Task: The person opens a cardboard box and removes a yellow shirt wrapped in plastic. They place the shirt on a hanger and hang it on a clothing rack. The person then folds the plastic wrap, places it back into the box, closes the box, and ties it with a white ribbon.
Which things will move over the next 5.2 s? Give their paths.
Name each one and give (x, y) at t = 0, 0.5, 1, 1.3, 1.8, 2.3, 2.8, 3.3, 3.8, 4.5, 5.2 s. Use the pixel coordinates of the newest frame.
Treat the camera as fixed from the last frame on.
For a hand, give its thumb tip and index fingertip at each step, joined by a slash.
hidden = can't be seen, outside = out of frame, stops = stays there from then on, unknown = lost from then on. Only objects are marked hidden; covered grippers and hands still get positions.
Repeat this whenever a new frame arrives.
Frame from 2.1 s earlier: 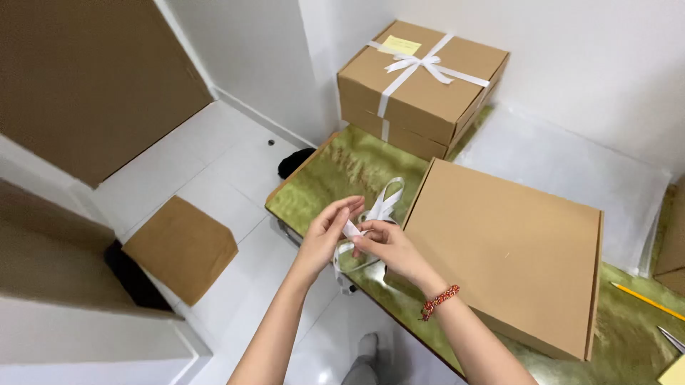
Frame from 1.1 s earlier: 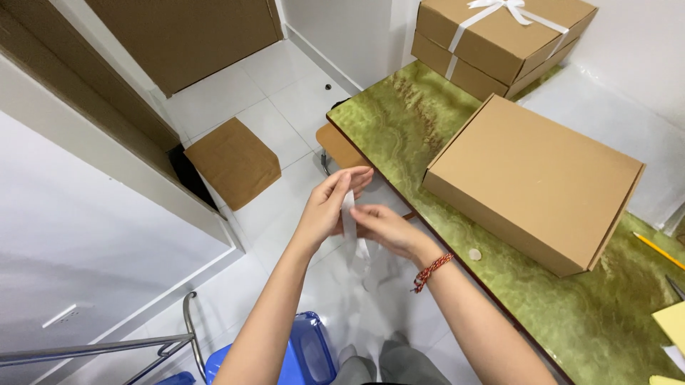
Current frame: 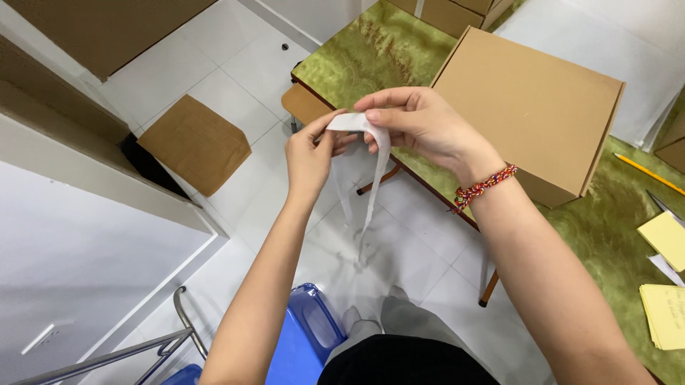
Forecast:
white ribbon: (366, 126) (374, 145) (384, 136) (385, 138) (388, 130) (373, 155) (356, 120) (338, 137) (331, 126) (401, 175) (412, 141)
left hand: (333, 129)/(345, 109) (367, 146)/(374, 121) (376, 142)/(383, 134) (379, 135)/(380, 115) (392, 149)/(401, 145) (394, 138)/(402, 139) (361, 54)/(368, 41) (310, 39)/(319, 30) (299, 21)/(306, 11) (318, 175)/(335, 180) (424, 169)/(416, 163)
right hand: (367, 119)/(357, 109) (367, 117)/(356, 110) (389, 89)/(372, 91) (395, 85)/(374, 89) (408, 75)/(384, 55) (415, 134)/(406, 116) (375, 169)/(351, 182) (362, 213)/(353, 208) (355, 215)/(350, 218) (397, 160)/(375, 173) (416, 117)/(392, 117)

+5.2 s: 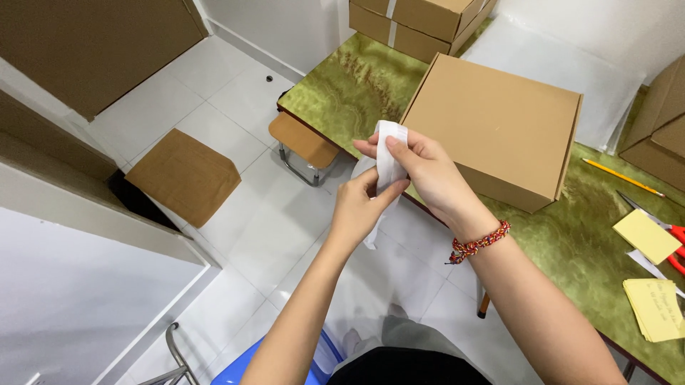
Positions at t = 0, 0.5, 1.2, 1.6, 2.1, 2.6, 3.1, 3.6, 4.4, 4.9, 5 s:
white ribbon: (389, 160) (400, 153) (396, 139) (400, 140) (386, 168) (374, 183) (397, 204) (505, 231) outside outside outside
left hand: (403, 185)/(395, 180) (392, 209)/(397, 215) (406, 158)/(381, 131) (405, 150)/(379, 138) (401, 141)/(395, 144) (378, 143)/(378, 147) (378, 203)/(386, 152) (514, 256)/(520, 266) outside outside/(665, 256) (676, 274)/(661, 269)
right hand: (388, 139)/(367, 140) (414, 91)/(396, 91) (399, 100)/(381, 100) (403, 107)/(384, 103) (408, 113)/(386, 141) (371, 178)/(365, 180) (399, 184)/(390, 187) (524, 180)/(505, 178) outside outside outside

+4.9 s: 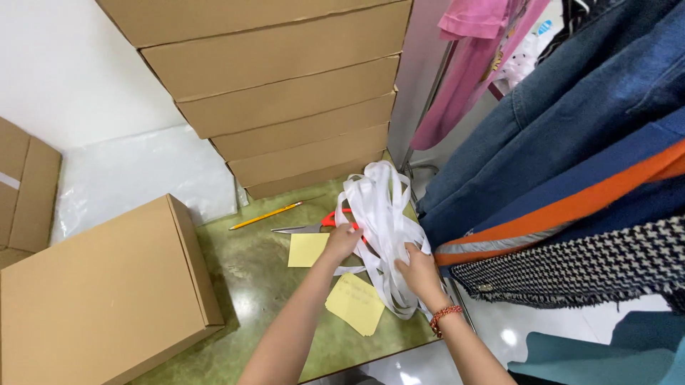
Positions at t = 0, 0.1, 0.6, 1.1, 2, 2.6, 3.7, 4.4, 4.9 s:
brown cardboard box: (107, 299) (107, 299) (107, 299) (107, 299) (49, 358) outside outside outside outside
clear plastic zip bag: hidden hidden hidden hidden hidden hidden outside outside (20, 384)
yellow shirt: hidden hidden hidden hidden hidden hidden outside outside (41, 366)
left hand: (365, 230)/(354, 225) (360, 242)/(357, 239) (344, 264)/(345, 262) (171, 293)/(184, 283) outside outside outside outside outside
right hand: (397, 260)/(405, 246) (397, 264)/(405, 247) (384, 288)/(402, 260) (248, 298)/(260, 280) (155, 323)/(161, 302) (104, 337)/(110, 314) (129, 329)/(128, 302) (59, 338)/(44, 306) (123, 350)/(79, 319)

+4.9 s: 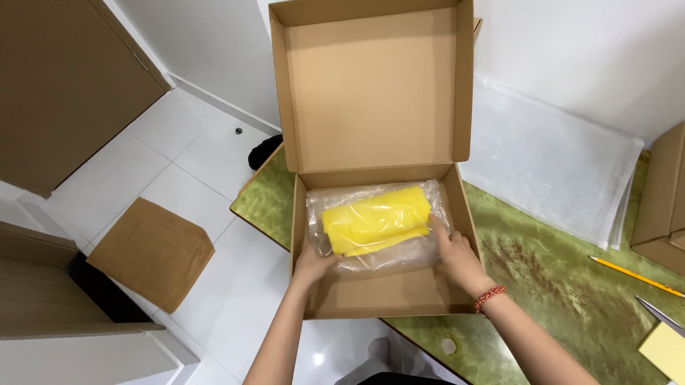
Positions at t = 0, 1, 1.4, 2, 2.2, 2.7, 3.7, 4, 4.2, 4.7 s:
clear plastic zip bag: (375, 228) (390, 215) (395, 268) (426, 356) (428, 379) outside outside outside outside outside
yellow shirt: (376, 221) (390, 217) (392, 226) (392, 258) stops
left hand: (349, 260)/(318, 230) (310, 203)/(292, 179) (293, 229)/(302, 189) (301, 355)/(290, 305) (302, 380)/(293, 337) outside outside outside outside outside
right hand: (441, 268)/(435, 219) (486, 190)/(474, 183) (522, 217)/(492, 198) (606, 361)/(555, 331) outside/(546, 366) outside outside outside outside outside

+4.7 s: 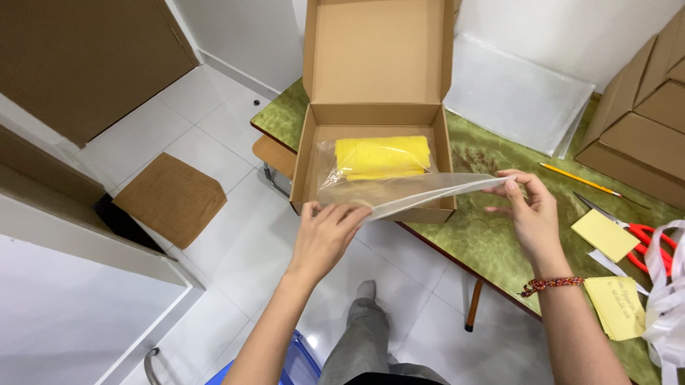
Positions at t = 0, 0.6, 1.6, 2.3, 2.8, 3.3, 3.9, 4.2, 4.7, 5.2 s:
clear plastic zip bag: (387, 185) (395, 188) (417, 193) (435, 208) (437, 144) (416, 155) (354, 165) (358, 160) stops
yellow shirt: (382, 156) (382, 156) (381, 156) (389, 164) (367, 117) (380, 131) (438, 203) (484, 215) (488, 259) (486, 311)
left hand: (357, 218)/(367, 211) (357, 210)/(371, 192) (308, 156)/(320, 140) (309, 131)/(319, 121) (330, 121)/(326, 126) (308, 121)/(309, 124) (262, 131)/(263, 135) (262, 138)/(263, 141) (381, 214)/(378, 198) (465, 300)/(470, 274)
right hand: (507, 180)/(500, 184) (518, 182)/(519, 174) (371, 181)/(362, 162) (374, 170)/(375, 145) (365, 84)/(368, 85) (366, 97)/(371, 106) (424, 170)/(425, 182) (478, 182)/(483, 195) (493, 238)/(506, 237) (520, 303)/(513, 289)

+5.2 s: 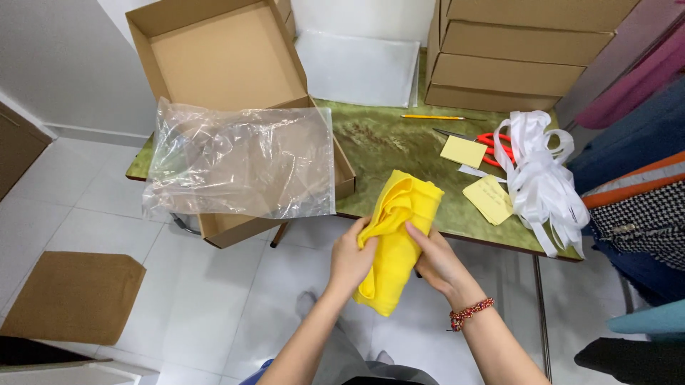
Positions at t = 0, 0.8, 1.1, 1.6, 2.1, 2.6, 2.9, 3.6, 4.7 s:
yellow shirt: (397, 241) (431, 244) (449, 237) (433, 265) (421, 268) (426, 278) (443, 274) (454, 254) (483, 289)
left hand: (374, 237)/(371, 216) (431, 260)/(413, 219) (448, 268)/(451, 248) (424, 245)/(425, 226) (415, 213)/(413, 216) (444, 254)/(444, 225) (389, 209)/(407, 224) (421, 256)/(407, 246) (499, 244)/(485, 219)
right hand: (402, 215)/(403, 211) (456, 225)/(435, 220) (451, 228)/(446, 227) (479, 225)/(438, 226) (444, 236)/(444, 234) (453, 233)/(435, 237) (474, 231)/(451, 234) (510, 228)/(473, 218) (517, 261)/(520, 260)

